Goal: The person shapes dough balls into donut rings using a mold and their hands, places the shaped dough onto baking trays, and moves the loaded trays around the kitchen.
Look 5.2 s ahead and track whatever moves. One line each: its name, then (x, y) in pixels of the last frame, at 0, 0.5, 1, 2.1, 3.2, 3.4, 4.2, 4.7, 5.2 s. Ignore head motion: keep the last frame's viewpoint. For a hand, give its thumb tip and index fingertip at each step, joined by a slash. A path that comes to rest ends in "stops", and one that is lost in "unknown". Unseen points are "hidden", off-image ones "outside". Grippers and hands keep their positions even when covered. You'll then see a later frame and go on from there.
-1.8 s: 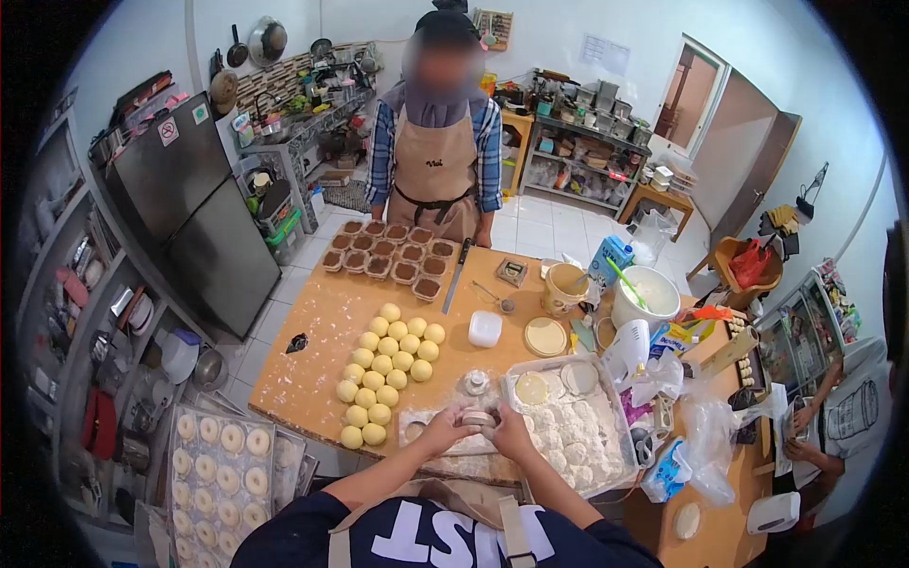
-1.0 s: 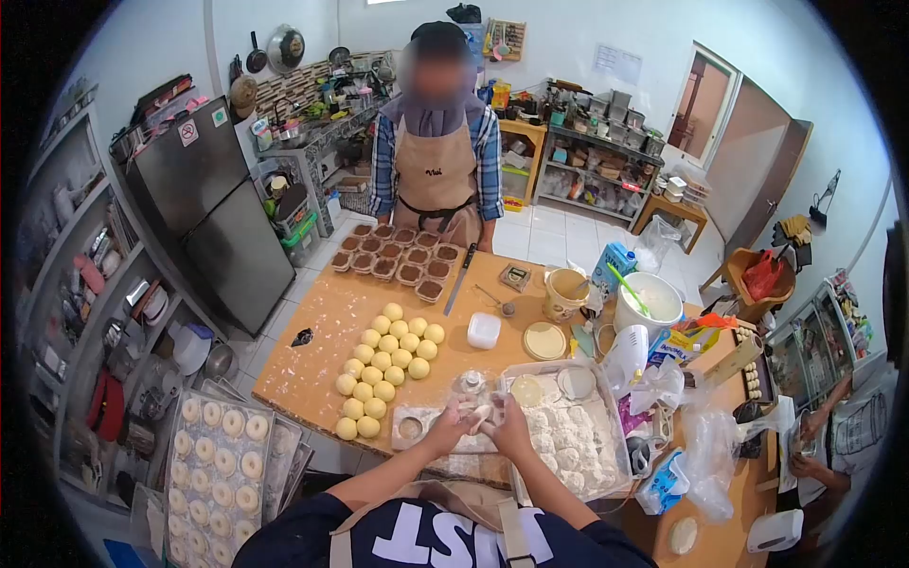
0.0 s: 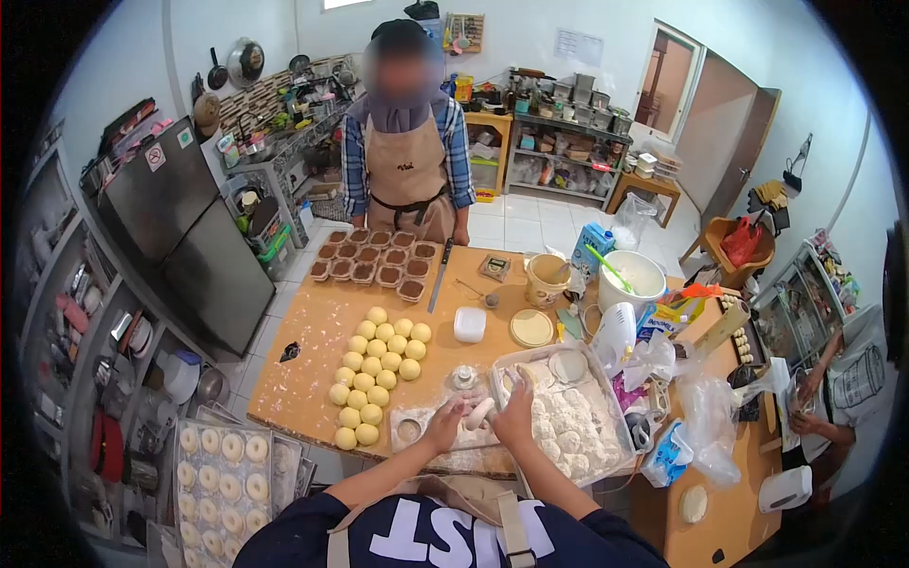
pale dough piece: (480, 412) (469, 410) (474, 406) (463, 419) (466, 403) (469, 405) (472, 406) (478, 408) (462, 387)
left hand: (462, 401)/(477, 395) (456, 392)/(476, 389) (452, 394)/(473, 391) (442, 390)/(464, 399) (433, 376)/(464, 381) (447, 376)/(473, 388) (449, 378)/(472, 387) (447, 377)/(475, 385) (439, 350)/(461, 364)
right hand: (481, 409)/(513, 374) (471, 409)/(496, 367) (480, 410)/(494, 377) (461, 396)/(458, 394) (481, 379)/(473, 377) (482, 379)/(475, 380) (473, 383)/(470, 376) (483, 378)/(476, 377) (462, 352)/(456, 351)

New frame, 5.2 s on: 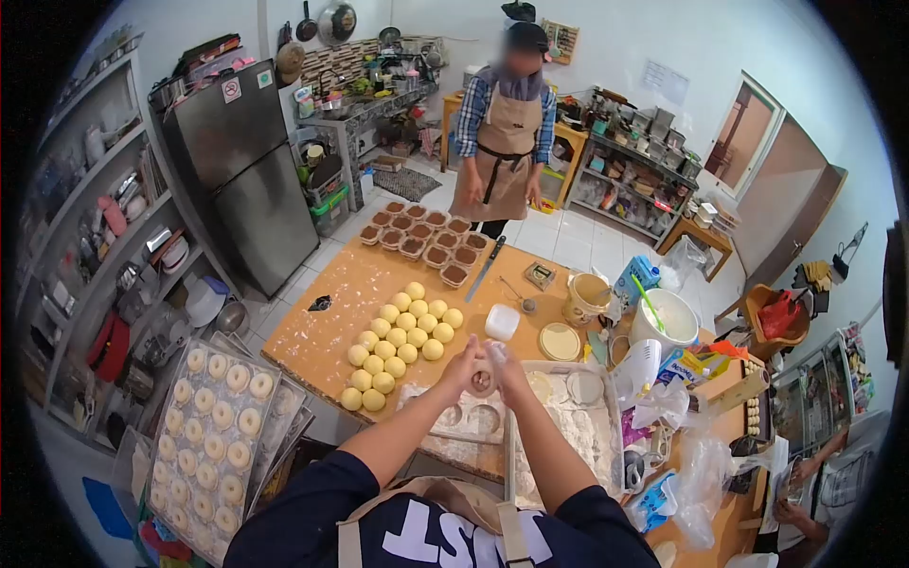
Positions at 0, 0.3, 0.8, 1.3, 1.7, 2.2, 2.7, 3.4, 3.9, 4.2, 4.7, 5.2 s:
pale dough piece: (481, 376) (434, 376) (229, 410) (169, 466) (179, 526) (183, 537) (182, 534) (155, 483) hidden hidden hidden hidden
left hand: (469, 337)/(486, 356) (422, 335)/(441, 350) (219, 377)/(241, 382) (163, 458)/(181, 456) (170, 527)/(184, 519) (169, 535)/(183, 533) (210, 549)/(191, 534) (219, 474)/(197, 439) (369, 455)/(368, 412) (430, 455)/(436, 414) (421, 444)/(418, 402) (422, 448)/(422, 406)
right hand: (490, 344)/(484, 342) (447, 342)/(443, 340) (234, 380)/(236, 380) (166, 443)/(173, 442) (171, 513)/(180, 514) (192, 530)/(192, 522) (204, 527)/(196, 532) (260, 448)/(251, 418) (531, 470)/(550, 456) (586, 460)/(598, 442) (575, 422)/(589, 412) (599, 437)/(603, 427)

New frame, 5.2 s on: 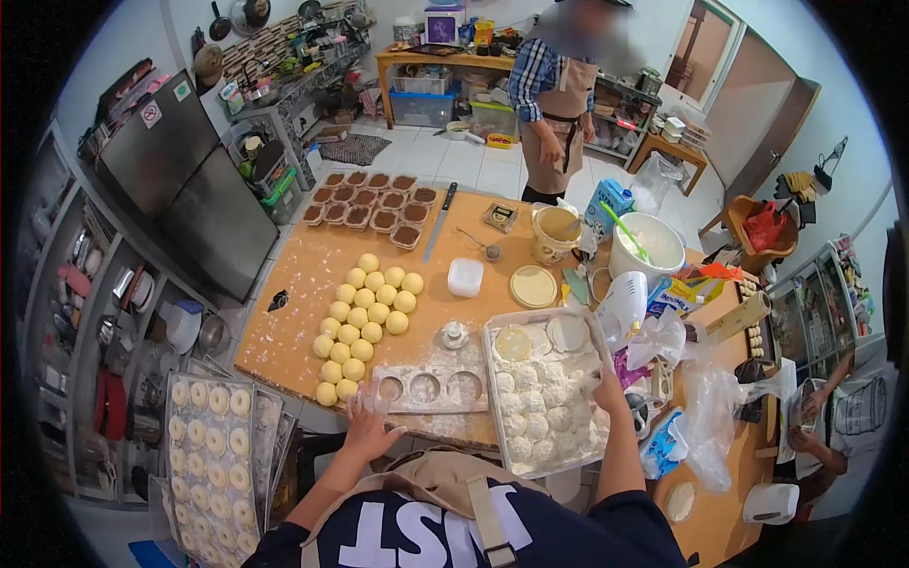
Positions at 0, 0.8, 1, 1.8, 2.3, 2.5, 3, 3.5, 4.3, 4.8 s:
pale dough piece: hidden (523, 350) (560, 379) (473, 384) (428, 389) stops
round white dough press: (453, 335) (453, 335) (453, 335) (453, 335) (453, 335) (453, 335) (453, 335) (453, 336) (424, 385) (429, 374)
left hand: (402, 434)/(391, 392) (396, 439)/(377, 399) (399, 438)/(382, 401) (396, 419)/(398, 379) (391, 413)/(400, 371) stops
right hand: (593, 387)/(595, 374) (528, 347)/(515, 330) (564, 366)/(557, 358) (464, 390)/(463, 370) (423, 390)/(422, 377) (424, 390)/(422, 379) (442, 384)/(439, 367) (455, 342)/(449, 331) (427, 390)/(422, 381) (431, 375)/(427, 366)

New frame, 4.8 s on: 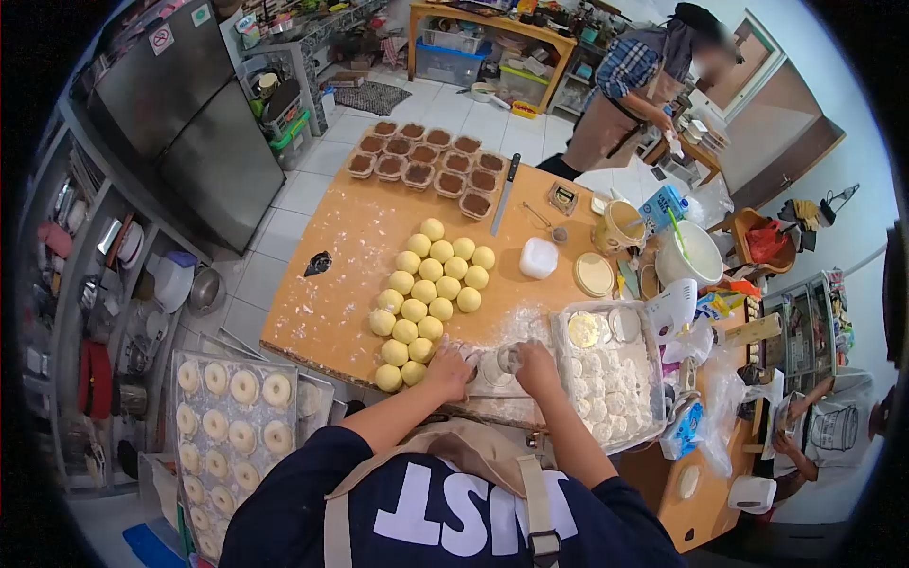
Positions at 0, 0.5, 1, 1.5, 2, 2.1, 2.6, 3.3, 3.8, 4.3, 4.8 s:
right hand: (520, 362)/(515, 352) (509, 375)/(502, 368) (506, 373)/(501, 367) (517, 376)/(513, 367) (510, 375)/(503, 365) (514, 371)/(507, 360) (510, 376)/(503, 366) (525, 369)/(520, 361) (509, 374)/(501, 366) (509, 376)/(502, 368) (519, 371)/(516, 362)

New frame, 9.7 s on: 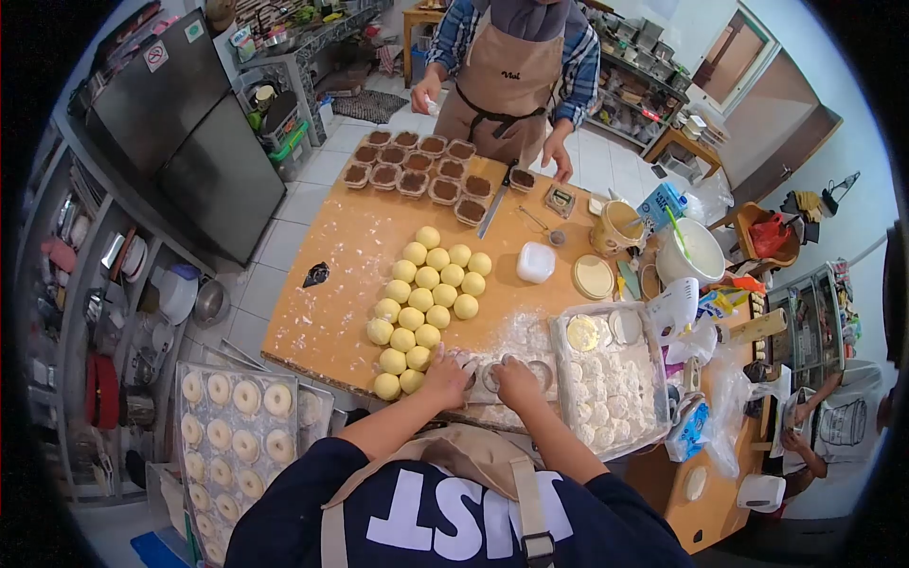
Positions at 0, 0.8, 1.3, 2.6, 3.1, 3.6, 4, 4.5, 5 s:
pale dough piece: (492, 376) (492, 376) (494, 377) (506, 385) (591, 380) (574, 362) (608, 368) (654, 373) (614, 373)
white three-hole mold: (496, 378) (495, 377) (497, 377) (448, 384) (496, 385) (506, 385) stops
round white dough press: (494, 376) (519, 332) stops
left hand: (463, 402)/(475, 360) (464, 404)/(475, 358) (466, 406)/(478, 359) (439, 438)/(414, 390) (475, 427)/(468, 388) (570, 373)/(560, 336) (599, 378)/(597, 348) (651, 380)/(647, 357) (600, 362)/(607, 348)
right hand: (504, 381)/(498, 375) (515, 389)/(511, 375) (503, 385)/(501, 373) (518, 382)/(515, 372) (587, 384)/(598, 369) (574, 368)/(586, 349) (607, 376)/(625, 361) (645, 379)/(662, 365) (611, 364)/(651, 333)

